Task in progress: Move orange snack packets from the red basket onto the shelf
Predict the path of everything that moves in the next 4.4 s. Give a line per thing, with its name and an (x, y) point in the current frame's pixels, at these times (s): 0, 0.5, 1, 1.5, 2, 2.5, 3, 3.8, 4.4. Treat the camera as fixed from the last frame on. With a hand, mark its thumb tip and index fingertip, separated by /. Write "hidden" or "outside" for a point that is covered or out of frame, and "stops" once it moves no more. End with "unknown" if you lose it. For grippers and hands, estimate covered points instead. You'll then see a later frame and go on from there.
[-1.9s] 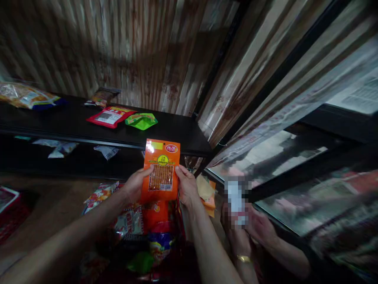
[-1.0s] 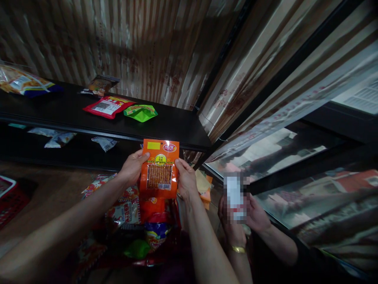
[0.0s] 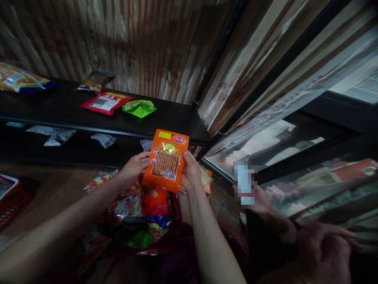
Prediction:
orange snack packet: (166, 161) (163, 153) (162, 151) (163, 150) (160, 152) (161, 151) (164, 145) (178, 151) (175, 156)
left hand: (156, 162)/(158, 156) (152, 157)/(153, 147) (153, 156)/(152, 145) (160, 161)/(157, 143) (159, 162)/(156, 144) (162, 162)/(158, 143) (159, 157)/(165, 147) (156, 154)/(167, 153) (159, 159)/(157, 158)
right hand: (183, 152)/(185, 152) (176, 168)/(175, 159) (175, 169)/(176, 161) (177, 168)/(179, 161) (173, 167)/(179, 151) (171, 170)/(172, 151) (171, 166)/(170, 149) (188, 159)/(181, 157) (185, 160)/(180, 158)

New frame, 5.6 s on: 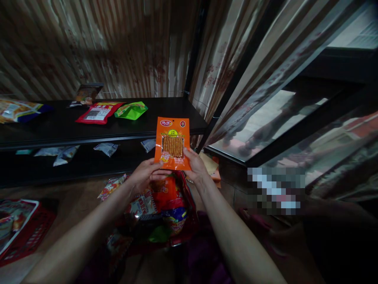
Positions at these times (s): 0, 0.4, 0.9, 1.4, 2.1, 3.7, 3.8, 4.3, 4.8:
orange snack packet: (172, 144) (171, 146) (169, 144) (167, 139) (172, 109) (175, 98) stops
left hand: (166, 162)/(167, 160) (162, 165)/(164, 160) (161, 165)/(164, 160) (163, 157)/(165, 155) (164, 119)/(167, 117) (167, 104)/(166, 102) (167, 104)/(166, 103) (169, 105)/(170, 102) (170, 106)/(170, 104)
right hand: (181, 149)/(180, 147) (180, 153)/(178, 148) (177, 166)/(177, 143) (178, 152)/(178, 139) (179, 117)/(181, 109) unknown

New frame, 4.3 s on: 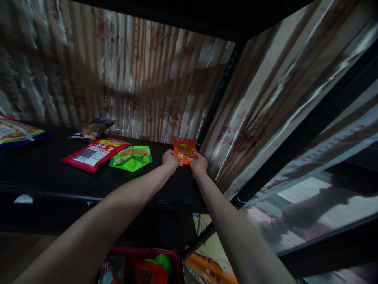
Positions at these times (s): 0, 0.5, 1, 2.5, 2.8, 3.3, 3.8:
left hand: (176, 157)/(178, 154) (176, 157)/(177, 155) (177, 160)/(176, 156) (176, 159)/(177, 157) (167, 197)/(179, 193) outside outside
right hand: (192, 161)/(192, 153) (191, 159)/(191, 153) (191, 160)/(191, 157) (188, 162)/(186, 159) (181, 175)/(174, 164) outside outside

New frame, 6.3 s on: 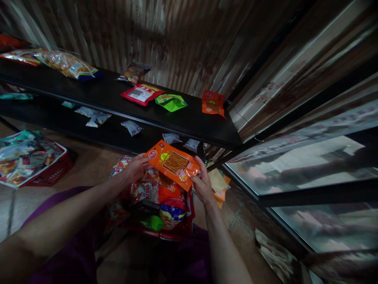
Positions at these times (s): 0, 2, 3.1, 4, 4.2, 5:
orange snack packet: (173, 164) (160, 167) (164, 171) (165, 174) (167, 171) (169, 166)
right hand: (191, 177)/(194, 159) (173, 171)/(170, 166) (175, 168)/(174, 165) (178, 164)/(178, 163) (180, 164)/(180, 162) (181, 160)/(182, 159)

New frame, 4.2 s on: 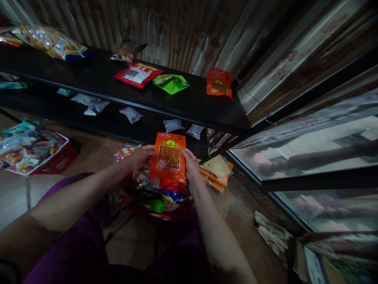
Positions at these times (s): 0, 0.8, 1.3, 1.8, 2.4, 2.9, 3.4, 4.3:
orange snack packet: (169, 158) (170, 153) (163, 148) (165, 148) (166, 148) (167, 146) (163, 151) (160, 147)
left hand: (159, 154)/(160, 150) (161, 164)/(164, 147) (156, 163)/(158, 142) (155, 163)/(158, 140) (157, 164)/(159, 141) (161, 159)/(153, 137) unknown
right hand: (181, 150)/(182, 149) (182, 147)/(184, 146) (177, 157)/(177, 148) (176, 164)/(177, 148) (177, 159)/(177, 152) (179, 156)/(179, 150) (168, 162)/(167, 154) (160, 165)/(157, 155)

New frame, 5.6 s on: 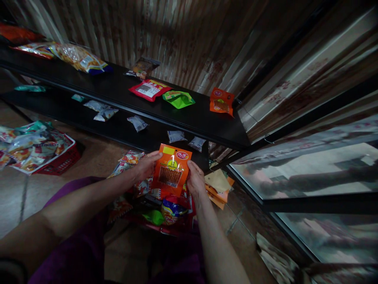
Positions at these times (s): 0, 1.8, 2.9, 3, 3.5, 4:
orange snack packet: (171, 170) (175, 174) (170, 159) (171, 159) (176, 157) (175, 155)
left hand: (165, 156)/(167, 154) (167, 166)/(168, 164) (160, 154)/(164, 150) (161, 154)/(165, 150) (164, 172)/(170, 156) (165, 171)/(170, 154)

